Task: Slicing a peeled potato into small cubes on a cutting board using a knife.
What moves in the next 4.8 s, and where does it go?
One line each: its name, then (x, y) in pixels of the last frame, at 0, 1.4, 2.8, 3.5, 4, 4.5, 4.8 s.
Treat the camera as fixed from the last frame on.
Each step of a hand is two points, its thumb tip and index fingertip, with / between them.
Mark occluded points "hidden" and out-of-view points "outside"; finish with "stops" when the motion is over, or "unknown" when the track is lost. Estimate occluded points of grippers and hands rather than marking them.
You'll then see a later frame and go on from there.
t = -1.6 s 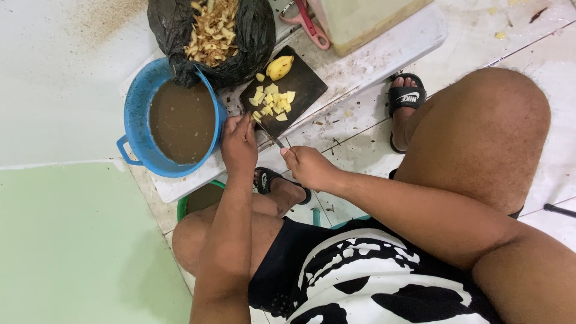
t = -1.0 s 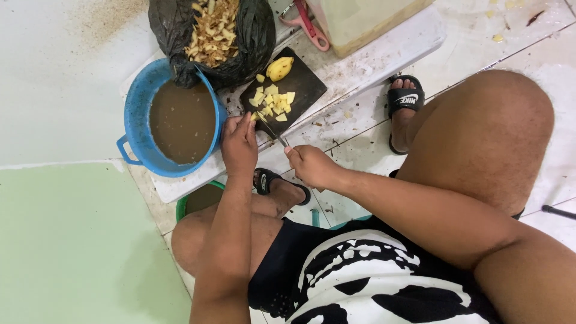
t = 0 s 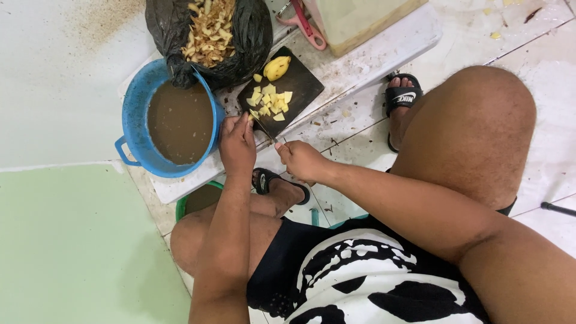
kitchen knife: (268, 135) (273, 142) (283, 126) (295, 118) (294, 109) (293, 104) (286, 123)
left hand: (249, 121)/(248, 112) (245, 125)/(248, 117) (254, 129)/(251, 109) (250, 121)/(251, 98) (251, 130)/(254, 118) (258, 111)/(258, 108) (267, 134)/(248, 113)
right hand: (283, 145)/(284, 165) (288, 154)/(290, 176) (292, 138)/(301, 144) (311, 137)/(317, 127) (310, 129)/(318, 126) (307, 124)/(316, 132) (300, 137)/(308, 150)

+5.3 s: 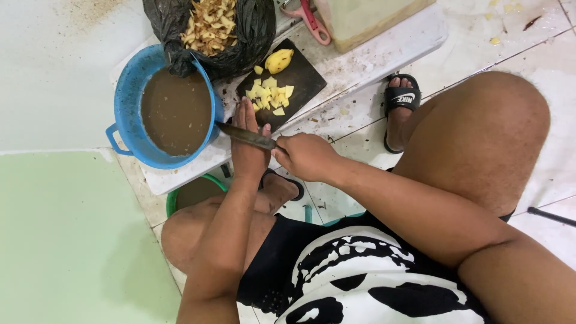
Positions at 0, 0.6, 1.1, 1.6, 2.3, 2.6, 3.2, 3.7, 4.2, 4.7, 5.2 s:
kitchen knife: (257, 140) (267, 129) (279, 117) (282, 135) (287, 146) (289, 142) (275, 107) (282, 100) (280, 103) (277, 128) (280, 135)
left hand: (267, 125)/(249, 99) (269, 124)/(250, 99) (255, 125)/(246, 107) (248, 120)/(248, 108) (260, 111)/(254, 95) (248, 112)/(249, 96) (235, 64)/(236, 52) (182, 34)/(194, 4) (199, 42)/(199, 29) (260, 126)/(253, 120) (255, 123)/(254, 119)
right hand: (277, 148)/(287, 157) (286, 145)/(293, 145) (292, 136)/(300, 134) (292, 145)/(301, 161) (308, 151)/(318, 181) (302, 149)/(307, 176) (291, 120)/(291, 146) (293, 111)/(293, 134) (289, 113)/(293, 136) (293, 138)/(293, 161) (294, 143)/(297, 166)

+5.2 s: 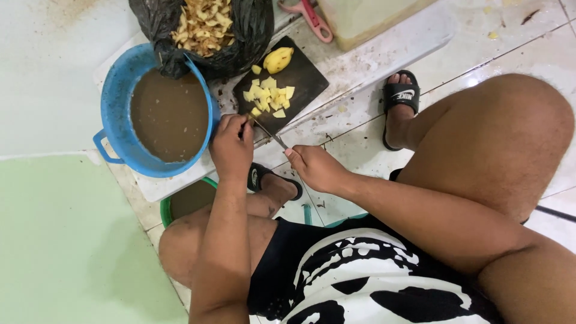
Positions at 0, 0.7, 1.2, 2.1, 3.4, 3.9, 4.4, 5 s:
kitchen knife: (277, 140) (276, 137) (276, 134) (275, 137) (273, 136) (268, 129) stops
right hand: (292, 148)/(296, 170) (291, 147)/(293, 170) (294, 147)/(295, 172) (290, 148)/(292, 170) (290, 147)/(290, 172) (284, 140)/(287, 164) stops

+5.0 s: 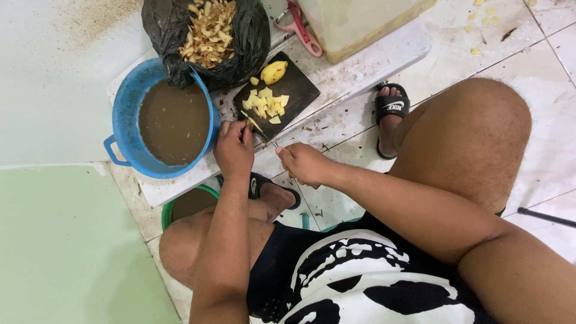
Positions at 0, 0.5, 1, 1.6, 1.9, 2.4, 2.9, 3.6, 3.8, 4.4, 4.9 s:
kitchen knife: (269, 140) (269, 136) (268, 138) (267, 137) (266, 137) (276, 123) (289, 120) (290, 130) (289, 129) (274, 143) (272, 143)
left hand: (248, 131)/(246, 128) (246, 128)/(245, 125) (245, 128)/(246, 127) (246, 130)/(245, 128) (245, 126)/(245, 126) (248, 125)/(246, 121) (276, 132)/(267, 110) (288, 133)/(265, 98) (289, 135)/(273, 109) (242, 130)/(242, 122) (245, 130)/(245, 127)
right hand: (285, 148)/(288, 171) (284, 146)/(288, 168) (284, 146)/(289, 169) (283, 146)/(289, 170) (281, 144)/(286, 167) (291, 133)/(294, 152) (298, 133)/(307, 131) (300, 142)/(310, 141) (298, 141)/(308, 140) (288, 152)/(291, 173) (290, 153)/(289, 176)

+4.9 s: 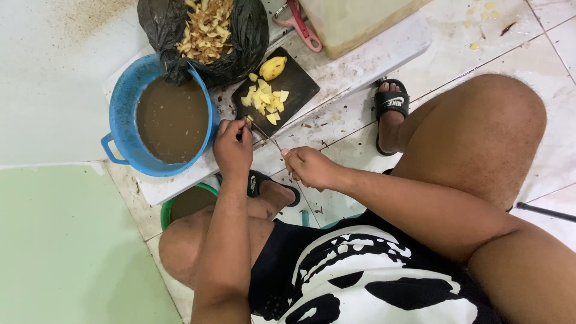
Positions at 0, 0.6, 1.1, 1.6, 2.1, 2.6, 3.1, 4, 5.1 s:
right hand: (291, 150)/(291, 174) (287, 149)/(288, 171) (288, 147)/(289, 169) (285, 149)/(290, 172) (279, 144)/(284, 168) (287, 142)/(290, 164) (284, 146)/(287, 169) (283, 141)/(290, 165) (278, 143)/(286, 165)

